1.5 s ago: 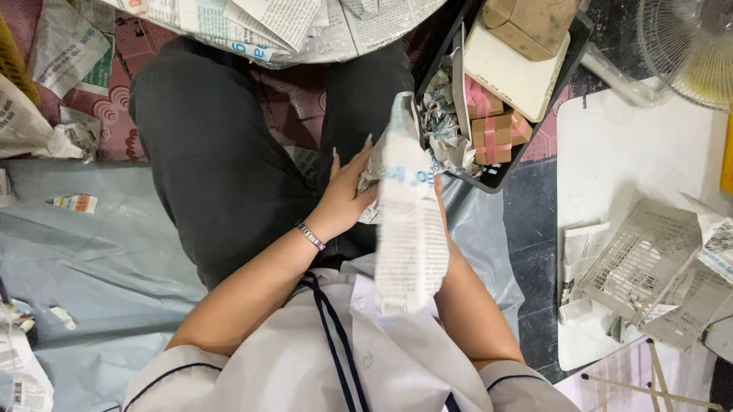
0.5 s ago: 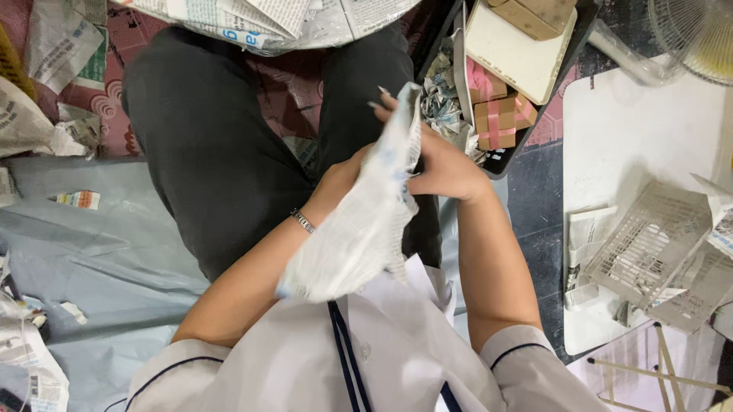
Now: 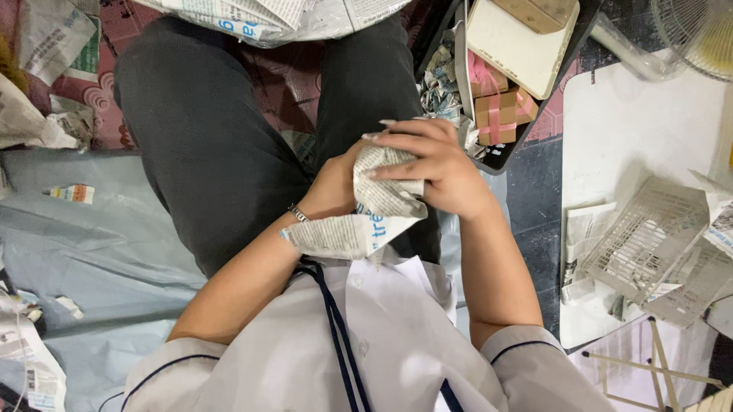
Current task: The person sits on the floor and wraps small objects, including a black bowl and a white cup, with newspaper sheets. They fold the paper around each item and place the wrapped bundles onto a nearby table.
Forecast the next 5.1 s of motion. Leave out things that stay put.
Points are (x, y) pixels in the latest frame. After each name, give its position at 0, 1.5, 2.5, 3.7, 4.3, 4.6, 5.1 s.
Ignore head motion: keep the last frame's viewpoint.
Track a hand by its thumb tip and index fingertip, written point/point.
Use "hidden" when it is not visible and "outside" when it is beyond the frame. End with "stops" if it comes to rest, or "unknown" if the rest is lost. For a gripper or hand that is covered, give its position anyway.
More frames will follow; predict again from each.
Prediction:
crumpled newspaper bundle: (380, 197) (359, 169) (388, 164) (369, 172) (375, 227) (368, 221) (368, 219)
left hand: (385, 180)/(379, 136) (329, 182)/(328, 173) (384, 165)/(376, 129) (350, 178)/(352, 148) (362, 221)/(368, 198) (368, 227)/(368, 195) (368, 204)/(376, 189)
right hand: (399, 178)/(374, 175) (382, 199)/(364, 166) (379, 210)/(379, 167) (360, 247)/(359, 190) (367, 209)/(353, 192) (384, 223)/(365, 199) (386, 204)/(389, 187)

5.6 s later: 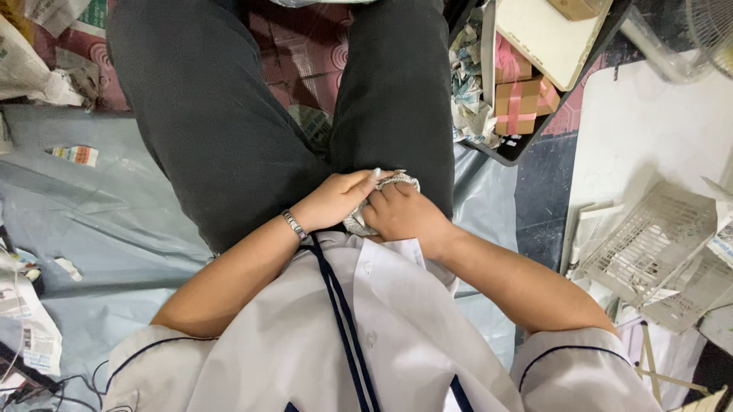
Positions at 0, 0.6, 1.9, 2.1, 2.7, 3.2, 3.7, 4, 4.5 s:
crumpled newspaper bundle: (380, 199) (384, 194) (335, 179) (296, 158) hidden outside outside outside hidden
left hand: (378, 177)/(397, 177) (377, 180)/(388, 176) (325, 163)/(323, 146) (266, 141)/(269, 124) unknown
right hand: (367, 239)/(377, 214) (374, 230)/(362, 217) (375, 146)/(363, 151) (340, 158)/(329, 128) (423, 120)/(431, 93) (418, 136)/(426, 118) (412, 149)/(419, 132) (415, 139)/(420, 124) (407, 98)/(412, 71)

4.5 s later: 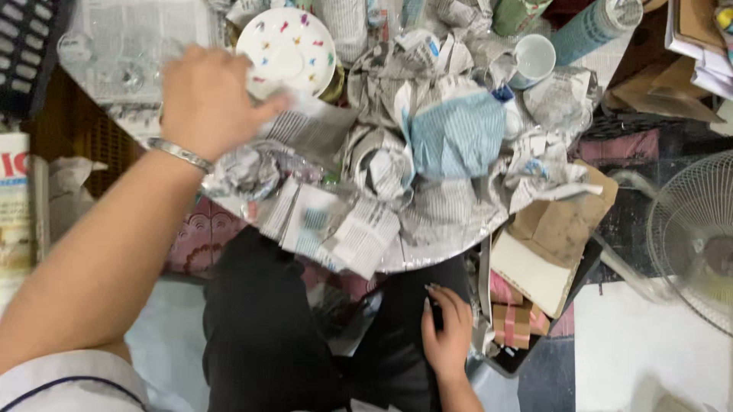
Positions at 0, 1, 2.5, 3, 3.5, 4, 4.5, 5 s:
torn newspaper sheet with black-and-white photos: (364, 237) (364, 237) (358, 212) (404, 236) (411, 298) (377, 325) (402, 340) (402, 342)
folded newspaper piece with pale blue patch: (307, 220) hidden (264, 228) (291, 180) (304, 179) (293, 192) stops
folded grey newspaper page: (307, 132) (276, 166) (261, 183) stops
left hand: (283, 98)/(244, 73) (329, 162)/(322, 152) (240, 247)/(248, 250) (279, 212)/(287, 186) (339, 214)/(328, 181) (365, 328)/(355, 329) (366, 344)/(364, 350) (364, 372)/(361, 363)
right hand: (428, 306)/(433, 289) (346, 301)/(360, 267) (367, 254)/(360, 224) (433, 260)/(428, 252) (443, 317)/(443, 300) (382, 360)/(422, 319) (414, 353)/(401, 335) (434, 348)/(442, 322)

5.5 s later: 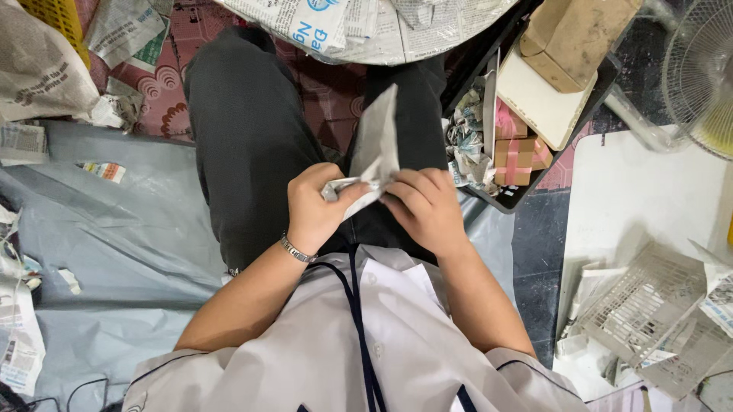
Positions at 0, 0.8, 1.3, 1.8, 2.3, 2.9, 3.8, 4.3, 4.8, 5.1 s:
torn newspaper sheet with black-and-white photos: (373, 160) (396, 162) (377, 151) (351, 164) (332, 199) (318, 193) (349, 158) (364, 163) (348, 166) (308, 174)
left hand: (365, 182)/(340, 187) (365, 188)/(351, 137) (251, 139)/(255, 129) (211, 214)/(202, 200) (342, 237)/(329, 216) (391, 235)/(409, 180) (393, 196)/(399, 187) (398, 197)/(400, 187) (392, 206)/(398, 186) (385, 218)/(401, 170)
right hand: (387, 202)/(391, 187) (427, 222)/(415, 212) (453, 222)/(441, 215) (460, 230)/(445, 212) (457, 227)/(443, 216) (437, 107)/(395, 63) outside outside outside outside

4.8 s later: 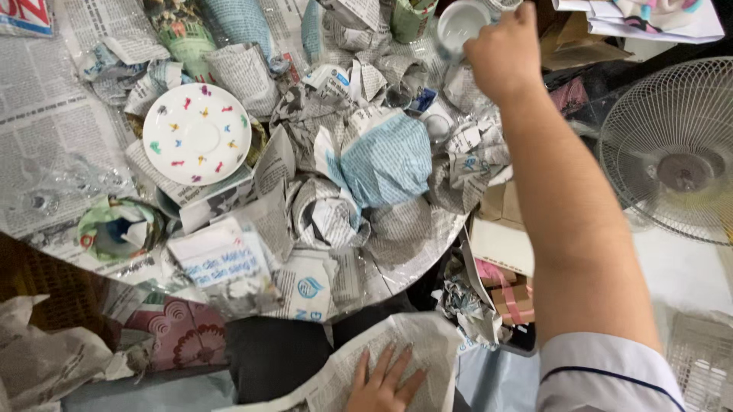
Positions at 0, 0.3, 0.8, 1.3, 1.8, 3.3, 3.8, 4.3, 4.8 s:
torn newspaper sheet with black-and-white photos: (372, 366) (342, 398) (344, 404) (346, 388) (333, 366) (332, 374) (345, 363) (347, 357) (353, 356)
white cup with blue pattern: (463, 27) (483, 119) (401, 383) (433, 378) (431, 388) (417, 371) (397, 410) outside outside
left hand: (424, 398)/(422, 371) outside/(422, 366) outside outside outside (431, 402)/(406, 391) outside outside outside/(396, 377)
right hand: (484, 53)/(481, 55) (506, 164)/(507, 159) (427, 394)/(422, 379) (447, 402)/(443, 394) (458, 403)/(446, 395) outside (456, 401)/(437, 388) outside/(436, 390) outside

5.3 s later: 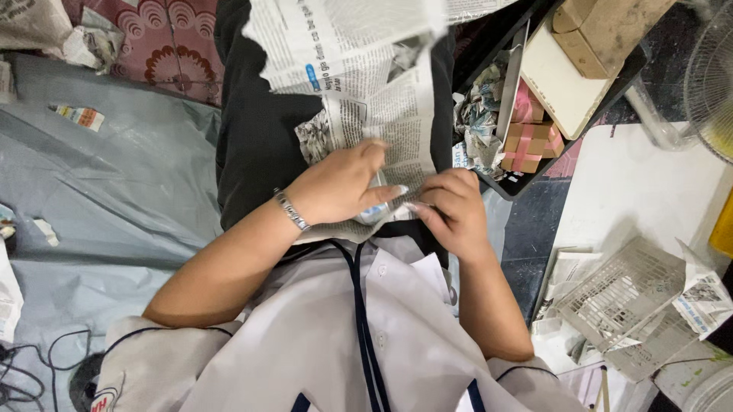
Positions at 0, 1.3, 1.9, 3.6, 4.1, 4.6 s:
torn newspaper sheet with black-and-white photos: (366, 114) (369, 111) (369, 108) (389, 155) (373, 129) (373, 133)
white cup with blue pattern: (376, 200) (375, 179) hidden hidden hidden hidden
left hand: (406, 191)/(382, 150) (370, 220)/(377, 152) (366, 158)/(376, 146) (445, 68)/(474, 35) (398, 204)/(420, 169) (407, 224)/(393, 160)
right hand: (414, 209)/(422, 203) (415, 175)/(428, 175) (377, 214)/(366, 188) (409, 205)/(400, 173) (416, 185)/(407, 153) (499, 143)/(476, 124)

